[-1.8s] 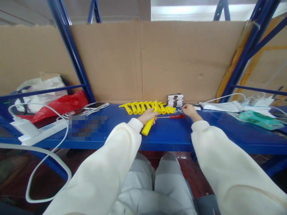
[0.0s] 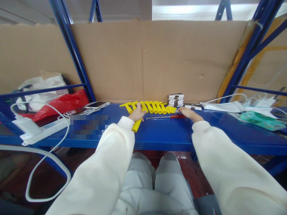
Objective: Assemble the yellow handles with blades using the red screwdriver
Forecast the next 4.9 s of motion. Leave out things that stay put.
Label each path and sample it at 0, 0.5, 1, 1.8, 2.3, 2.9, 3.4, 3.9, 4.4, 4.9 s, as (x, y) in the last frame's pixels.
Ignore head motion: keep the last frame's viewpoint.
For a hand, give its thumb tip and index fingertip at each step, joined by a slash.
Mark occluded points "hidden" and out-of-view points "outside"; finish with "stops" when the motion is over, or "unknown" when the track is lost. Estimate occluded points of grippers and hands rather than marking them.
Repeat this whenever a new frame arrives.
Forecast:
red screwdriver: (173, 117) (174, 116) (175, 112) (174, 109) (173, 110) (174, 110) stops
right hand: (178, 109)/(176, 112) (171, 117)/(173, 117) (173, 115)/(174, 114) (172, 113)/(171, 112) (172, 113)/(171, 112) (172, 113)/(173, 114) stops

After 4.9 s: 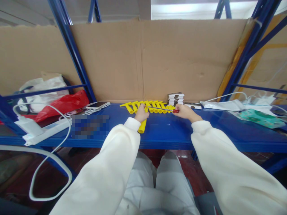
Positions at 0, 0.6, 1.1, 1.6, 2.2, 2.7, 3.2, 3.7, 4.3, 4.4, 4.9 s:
right hand: (174, 113)/(175, 112) (175, 112)/(176, 111) (175, 111)/(176, 111) (175, 112)/(175, 111) (176, 111)/(176, 109) (176, 112)/(176, 110) (176, 112)/(175, 111) (176, 112)/(176, 112) (176, 113)/(176, 113) (177, 113)/(176, 113) (177, 117)/(177, 116)

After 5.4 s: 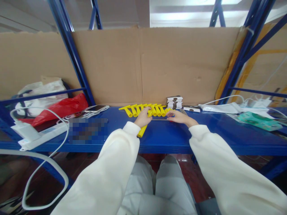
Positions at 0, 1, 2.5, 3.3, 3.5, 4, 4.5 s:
yellow scraper handle: (144, 126) (150, 126) (149, 127) (149, 126) (152, 124) (174, 114) (163, 113)
left hand: (150, 117)/(152, 109) (157, 120)/(162, 113) (155, 120)/(159, 112) (156, 118)/(159, 110) (160, 117)/(162, 109) (177, 109)/(180, 108) (167, 107)/(169, 102)
right hand: (167, 118)/(166, 117) (160, 114)/(164, 115) (184, 112)/(181, 115) (183, 110)/(180, 111) (186, 107)/(183, 108) (190, 105)/(187, 106) unknown

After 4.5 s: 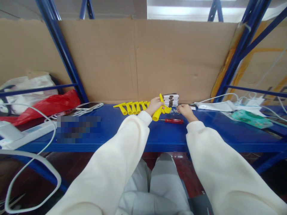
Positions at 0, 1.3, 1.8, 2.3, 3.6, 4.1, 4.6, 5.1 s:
yellow scraper handle: (159, 110) (147, 109) (151, 113) stops
metal scraper blade: hidden hidden (159, 108) (159, 109) (180, 109) (180, 109) (179, 110) hidden
left hand: (163, 104)/(165, 100) (149, 112)/(158, 106) (150, 114)/(160, 109) (151, 115)/(161, 111) stops

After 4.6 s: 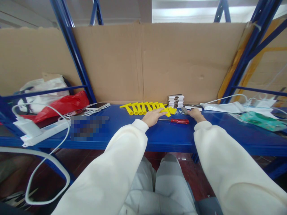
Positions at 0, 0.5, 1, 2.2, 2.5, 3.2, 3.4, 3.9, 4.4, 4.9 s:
small yellow clamp plate: hidden hidden hidden (168, 110) (168, 111) (167, 112) (167, 111) (173, 106) (180, 108) (173, 110)
right hand: (184, 110)/(187, 110) (184, 113)/(183, 114) (184, 114)/(181, 114) (173, 110)/(172, 112) (166, 115)/(168, 117) (167, 116)/(170, 116) (168, 116)/(170, 115) (175, 108)/(176, 105) (180, 107)/(180, 102) (170, 108)/(171, 105)

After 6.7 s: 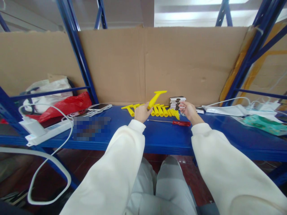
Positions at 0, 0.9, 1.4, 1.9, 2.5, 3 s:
yellow scraper handle: (153, 101) (125, 110) (122, 111) stops
left hand: (150, 107)/(149, 103) (127, 113)/(126, 111) (126, 113)/(125, 110) (124, 112)/(118, 107) (135, 108)/(128, 100) (137, 115)/(135, 112)
right hand: (180, 100)/(180, 102) (175, 106)/(176, 106) (174, 106)/(175, 106) (175, 107)/(176, 107) (176, 107)/(177, 107) (179, 112)/(177, 112)

